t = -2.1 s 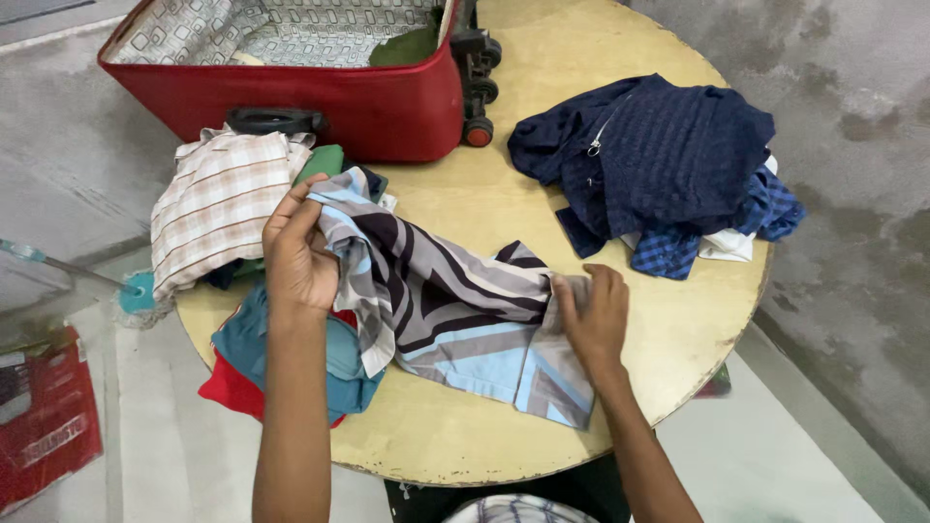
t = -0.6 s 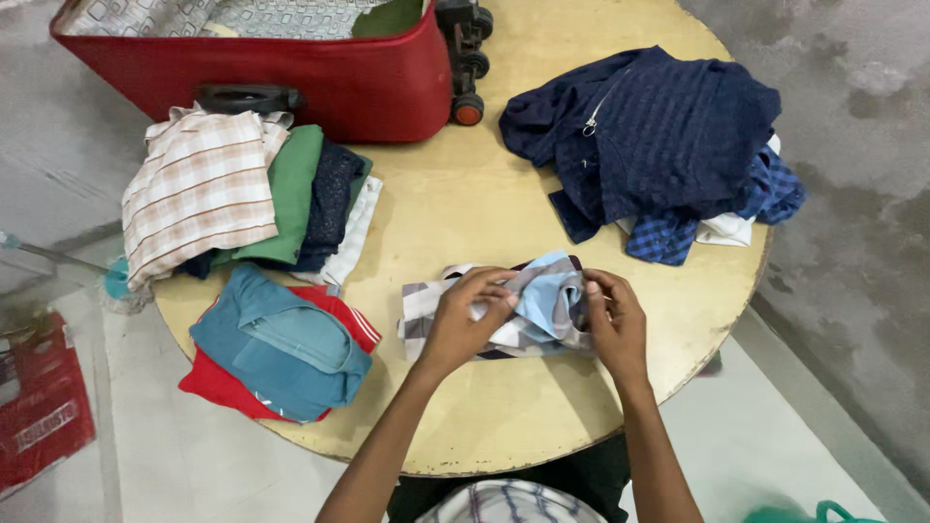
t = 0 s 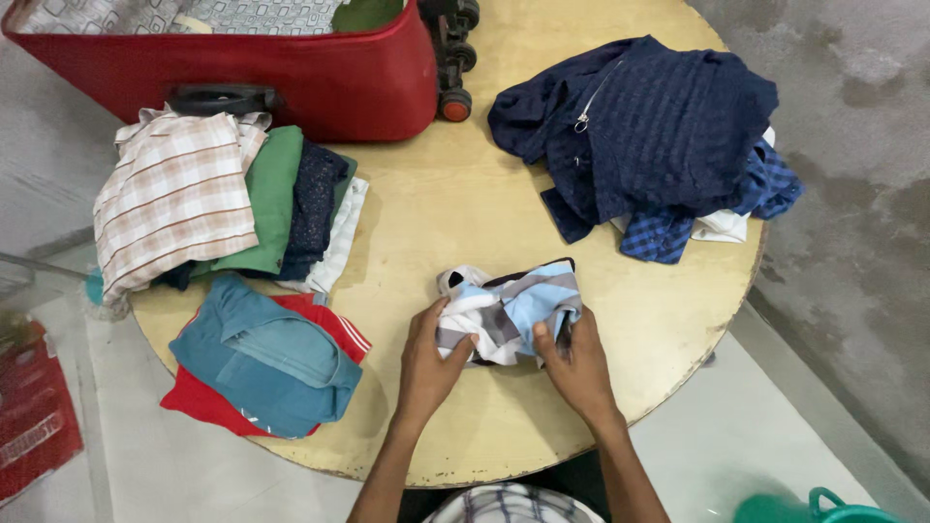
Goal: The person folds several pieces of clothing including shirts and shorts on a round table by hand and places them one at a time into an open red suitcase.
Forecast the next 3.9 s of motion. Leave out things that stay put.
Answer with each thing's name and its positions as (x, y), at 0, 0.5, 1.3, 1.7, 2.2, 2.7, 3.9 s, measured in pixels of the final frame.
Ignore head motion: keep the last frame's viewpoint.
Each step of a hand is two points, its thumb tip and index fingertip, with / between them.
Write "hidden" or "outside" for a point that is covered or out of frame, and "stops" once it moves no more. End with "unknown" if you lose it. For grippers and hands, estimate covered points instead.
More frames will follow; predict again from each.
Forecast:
blue and grey striped shirt: (509, 311) (546, 316) (624, 93) stops
teal t-shirt: (266, 356) (266, 356) (266, 356) (266, 356) (231, 375) (240, 365) (502, 345)
left hand: (476, 340)/(446, 297) (535, 374)/(528, 317) (459, 346)/(458, 316) (395, 346)/(375, 317) (244, 354)/(206, 339) (218, 349)/(169, 354) (462, 373)/(447, 361)
right hand: (539, 327)/(559, 302) (543, 336)/(548, 309) (584, 241)/(559, 228) (456, 323)/(448, 311) (335, 414)/(343, 350) (323, 408)/(347, 343) (572, 337)/(570, 302)

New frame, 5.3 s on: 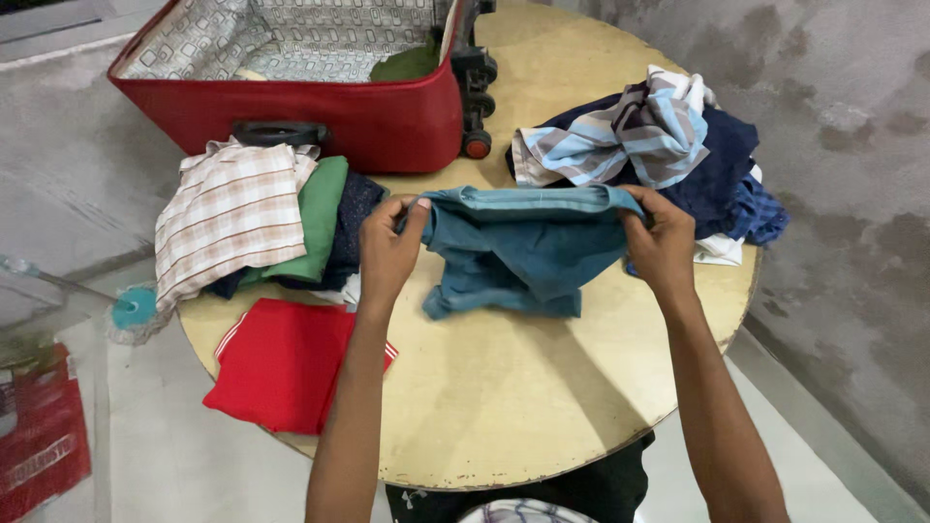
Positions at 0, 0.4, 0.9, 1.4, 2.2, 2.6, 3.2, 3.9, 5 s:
teal t-shirt: (520, 244) (520, 231) (507, 280) (516, 330) (522, 263) (515, 258) (523, 264) (552, 286) (534, 162)
left hand: (422, 199)/(419, 211) (403, 161)/(395, 168) (406, 255)/(395, 264) (527, 296)/(529, 285) (503, 275)/(494, 247) (427, 225)/(444, 227) (487, 247)/(503, 241) (495, 336)/(493, 312) (416, 338)/(410, 315)
right hand: (623, 208)/(616, 190) (651, 159)/(647, 135) (620, 244)/(621, 236) (529, 315)/(520, 270) (554, 203)/(553, 177) (615, 221)/(613, 201) (508, 335)/(517, 289) (569, 308)/(568, 295) (547, 234)/(563, 199)

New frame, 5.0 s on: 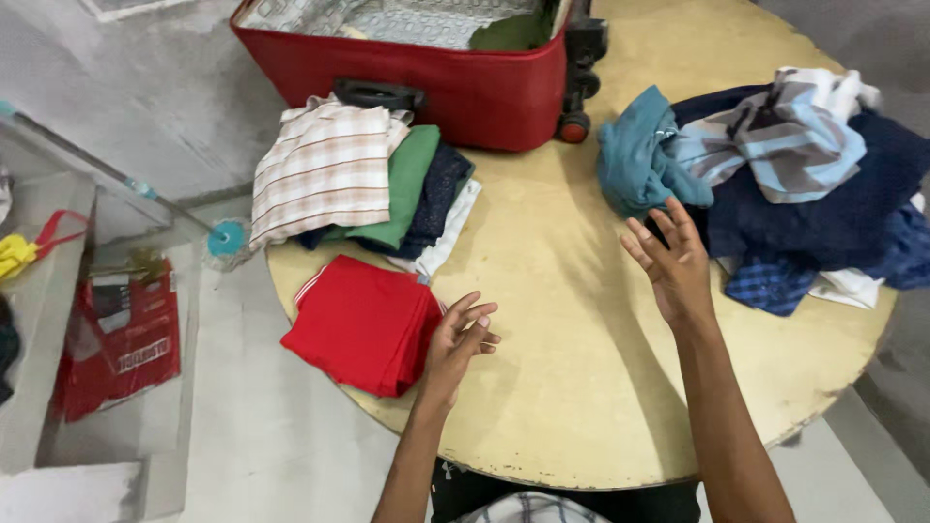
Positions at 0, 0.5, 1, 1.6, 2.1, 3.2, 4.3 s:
teal t-shirt: (644, 153) (612, 181) stops
red polo shirt: (363, 324) (363, 324) (363, 324) (366, 319) (364, 318) (573, 354) (579, 357)
left hand: (483, 321)/(479, 295) (466, 326)/(455, 300) (378, 333)/(353, 309) (322, 342)/(304, 348) (313, 337)/(300, 344) (618, 430)/(618, 408) (571, 372)/(561, 359)
right hand: (644, 236)/(669, 198) (599, 259)/(607, 231) (506, 305)/(503, 275) (401, 403)/(392, 347) (400, 383)/(392, 351) (668, 351)/(619, 341) (584, 379)/(582, 361)

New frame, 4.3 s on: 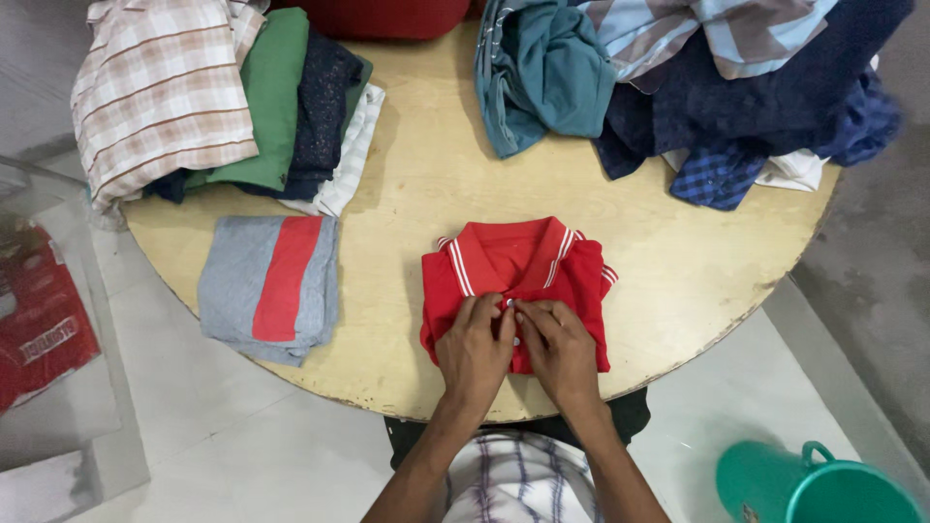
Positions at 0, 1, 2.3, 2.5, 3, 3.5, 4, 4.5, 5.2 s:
left hand: (509, 312)/(498, 297) (509, 322)/(507, 315) (508, 328)/(511, 318) (510, 329)/(512, 316) (513, 328)/(513, 319) (515, 320)/(511, 311) (512, 356)/(504, 350) (513, 356)/(510, 354) (519, 358)/(514, 354)
right hand: (523, 318)/(519, 299) (520, 329)/(521, 309) (523, 327)/(524, 318) (524, 325)/(527, 316) (529, 335)/(528, 317) (528, 361)/(530, 344) stops

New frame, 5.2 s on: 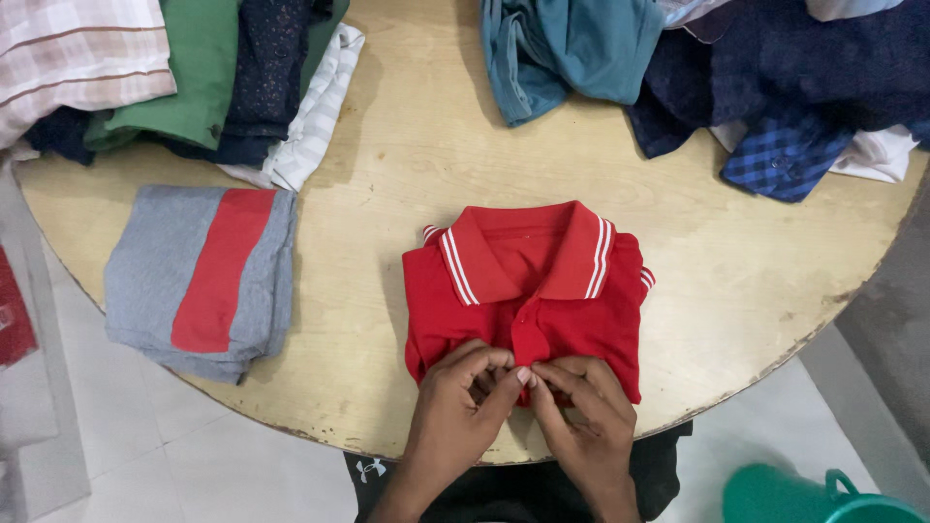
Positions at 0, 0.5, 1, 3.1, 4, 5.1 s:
red polo shirt: (525, 302) (514, 303) (514, 306) outside (490, 212) (494, 241)
left hand: (524, 373)/(517, 367) (532, 376)/(529, 367) (421, 281)/(400, 245) unknown
right hand: (533, 379)/(541, 361) (550, 375)/(553, 354) (601, 283)/(619, 242) unknown

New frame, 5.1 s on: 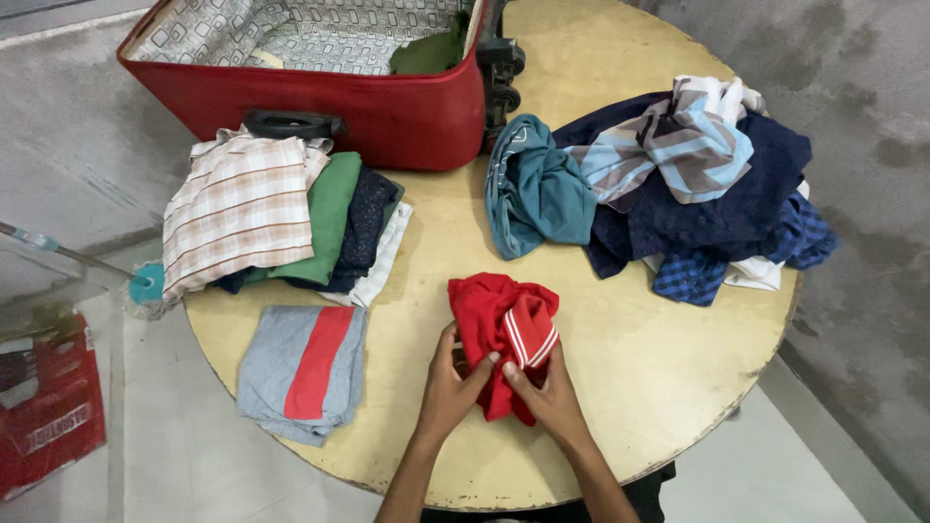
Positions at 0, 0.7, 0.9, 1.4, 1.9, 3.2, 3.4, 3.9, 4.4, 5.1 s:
red polo shirt: (504, 334) (579, 163) (573, 144) stops
grey t-shirt with red stripe: (302, 369) (302, 369) (302, 369) (302, 369) (304, 362) (497, 385) (494, 383) (497, 379) (513, 353) (503, 315)
left hand: (492, 358)/(469, 316) (482, 404)/(482, 362) (471, 403)/(471, 364) (394, 374)/(372, 346) (354, 399)/(320, 365) (434, 345)/(445, 346) (444, 312)/(450, 312) (460, 296)/(469, 295) (427, 354)/(425, 313) (367, 252)/(352, 231)
right hand: (507, 365)/(532, 321) (653, 220)/(629, 206) (626, 231)/(604, 216) (500, 312)/(491, 297) (398, 376)/(399, 350) (532, 387)/(526, 367) (536, 391)/(534, 368) (551, 362)/(542, 373) (592, 314)/(583, 314) (662, 267)/(675, 236)

